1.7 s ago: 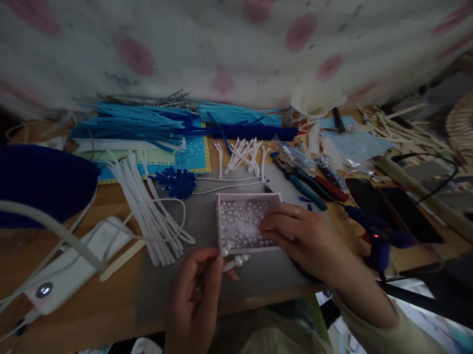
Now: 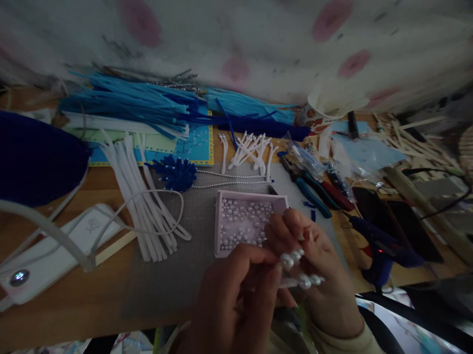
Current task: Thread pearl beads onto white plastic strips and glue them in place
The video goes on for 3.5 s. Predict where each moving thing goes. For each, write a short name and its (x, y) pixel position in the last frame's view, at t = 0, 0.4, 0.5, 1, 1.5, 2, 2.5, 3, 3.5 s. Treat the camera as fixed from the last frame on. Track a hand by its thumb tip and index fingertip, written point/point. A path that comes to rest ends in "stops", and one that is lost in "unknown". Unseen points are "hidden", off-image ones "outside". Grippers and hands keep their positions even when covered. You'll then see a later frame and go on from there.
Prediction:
white strip with pearl beads: (290, 272) (303, 282) (303, 283) (305, 285) (303, 286) (300, 284) (296, 280) (292, 278) (288, 277)
small pearl bead: (302, 252) (310, 257) (311, 259) (313, 260) (312, 264) (307, 265) (303, 261) (299, 260) (300, 252)
right hand: (305, 236)/(299, 242) (312, 249)/(309, 251) (316, 253)/(312, 254) (319, 261)/(316, 259) (316, 263)/(316, 261) (312, 263)/(313, 261) (306, 255)/(304, 257) (301, 254)/(302, 258) (307, 246)/(306, 247)

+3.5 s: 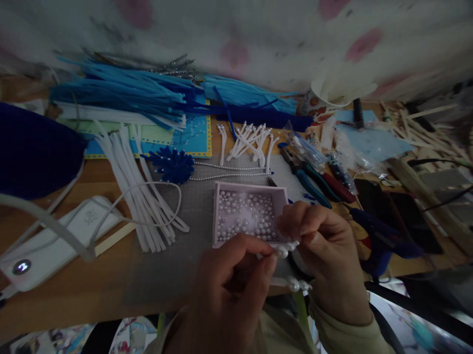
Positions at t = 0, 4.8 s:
white strip with pearl beads: (284, 267) outside
left hand: (269, 258)/(276, 269) outside

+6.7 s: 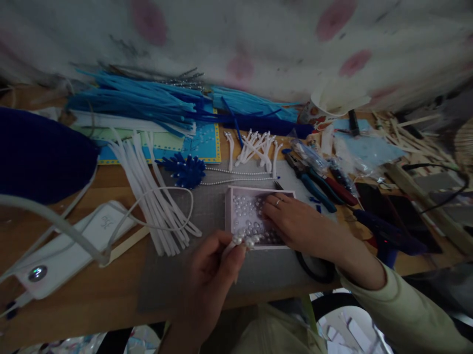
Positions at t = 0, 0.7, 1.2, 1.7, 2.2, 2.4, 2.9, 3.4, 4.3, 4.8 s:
white strip with pearl beads: (239, 242) (257, 243) (272, 254) (290, 255) (294, 255) (293, 255) (292, 254) (289, 254) (284, 257) (285, 258)
small pearl bead: hidden (288, 226) (304, 244) (322, 247) (322, 246) (320, 248) (318, 249) (313, 249) (308, 254) (308, 256)
left hand: (247, 240)/(241, 258) (266, 237)/(260, 256) (275, 257)/(267, 277) (291, 261)/(282, 279) (292, 263)/(284, 282) (289, 262)/(281, 283) (288, 262)/(282, 280) (288, 263)/(276, 283) (290, 263)/(272, 285) (289, 266)/(272, 283)
right hand: (268, 216)/(265, 219) (277, 227)/(281, 222) (301, 251)/(302, 243) (330, 260)/(318, 245) (324, 255)/(315, 242) (317, 259)/(312, 242) (313, 258)/(310, 243) (308, 253)/(306, 240) (311, 252)/(307, 248) (310, 251)/(305, 251)

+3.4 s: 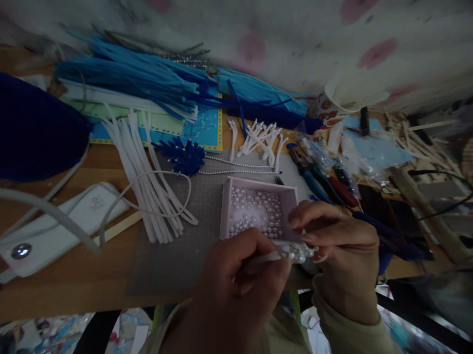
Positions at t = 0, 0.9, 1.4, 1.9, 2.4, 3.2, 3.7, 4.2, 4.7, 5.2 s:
white strip with pearl beads: (288, 252) (283, 254) (284, 256) (284, 254) (297, 285) hidden hidden hidden hidden hidden
small pearl bead: (316, 249) (310, 254) (310, 256) hidden hidden hidden hidden hidden hidden hidden
left hand: (286, 261)/(272, 281) (288, 261)/(267, 282) (287, 265)/(267, 280) (295, 256)/(271, 279) (335, 314)/(277, 298) unknown
right hand: (309, 253)/(309, 239) (313, 252)/(310, 247) (312, 251)/(308, 251) (312, 260)/(313, 224) unknown

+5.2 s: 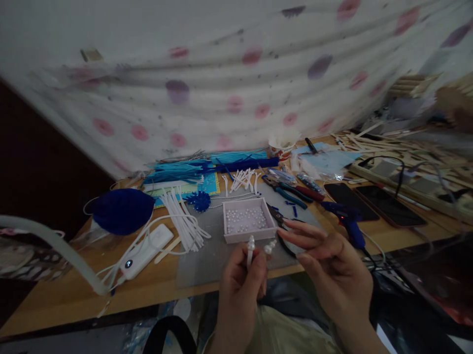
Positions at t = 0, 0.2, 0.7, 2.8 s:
white strip with pearl beads: (256, 249) (256, 248) (245, 243) (243, 237)
left hand: (265, 248)/(265, 264) (265, 248)/(263, 264) (252, 239)/(254, 251) (248, 236)/(251, 246)
right hand: (293, 251)/(309, 265) (291, 251)/(306, 264) (298, 231)/(308, 239) (338, 195)/(358, 183)

